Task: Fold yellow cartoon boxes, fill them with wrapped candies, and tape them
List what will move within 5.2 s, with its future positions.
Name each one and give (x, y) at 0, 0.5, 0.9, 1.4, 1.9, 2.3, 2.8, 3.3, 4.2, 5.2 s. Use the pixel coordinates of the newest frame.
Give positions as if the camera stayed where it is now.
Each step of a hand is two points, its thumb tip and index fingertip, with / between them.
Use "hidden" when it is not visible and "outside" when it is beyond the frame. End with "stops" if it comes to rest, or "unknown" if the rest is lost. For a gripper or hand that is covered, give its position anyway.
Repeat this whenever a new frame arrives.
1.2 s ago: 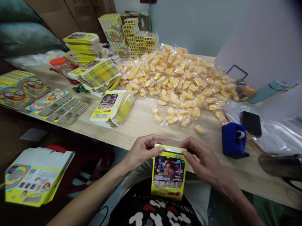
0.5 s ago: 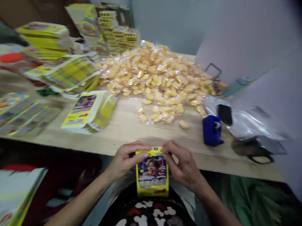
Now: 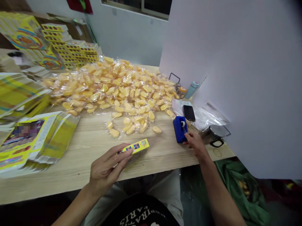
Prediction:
yellow cartoon box: (135, 149) (130, 154) (132, 162) (132, 165) (120, 160) (116, 167) (107, 178) (118, 189) (120, 188) (120, 192)
wrapped yellow candy: (157, 130) (157, 130) (157, 130) (157, 130) (157, 130) (154, 131) (136, 135) (113, 140) (127, 148) (122, 157)
left hand: (125, 158)/(132, 151) (122, 163)/(128, 156) (128, 171)/(130, 162) (130, 175)/(134, 163) (112, 152)/(110, 148) (121, 189)/(123, 161) (99, 166)/(101, 152) (112, 160)/(117, 150) (117, 161)/(122, 155) (119, 163)/(123, 154)

